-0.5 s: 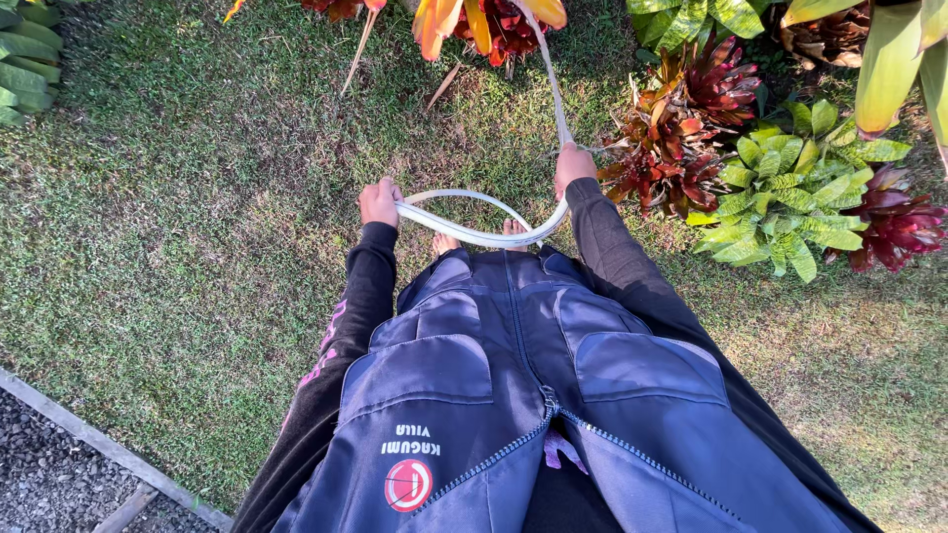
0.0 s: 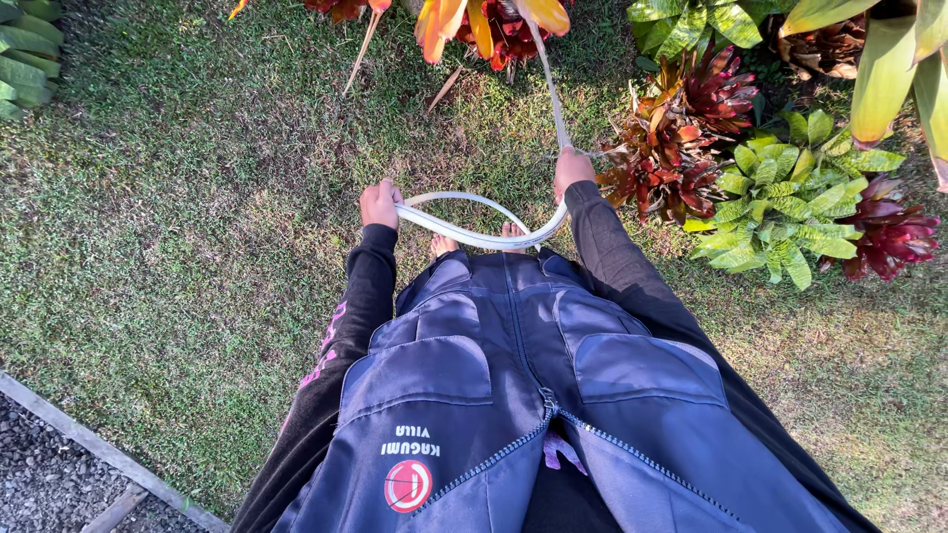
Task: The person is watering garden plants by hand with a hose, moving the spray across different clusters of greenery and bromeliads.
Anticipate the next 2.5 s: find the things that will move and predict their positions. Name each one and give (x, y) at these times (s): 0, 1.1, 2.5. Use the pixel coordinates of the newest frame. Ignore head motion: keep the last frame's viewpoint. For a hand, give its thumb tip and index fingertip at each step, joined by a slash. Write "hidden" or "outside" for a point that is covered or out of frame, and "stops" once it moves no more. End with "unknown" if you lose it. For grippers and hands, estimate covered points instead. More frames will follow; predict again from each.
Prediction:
left hand: (385, 177)/(398, 204) (340, 139)/(364, 151) (390, 161)/(396, 171)
right hand: (571, 148)/(557, 168) (546, 147)/(549, 161) (550, 159)/(551, 174)

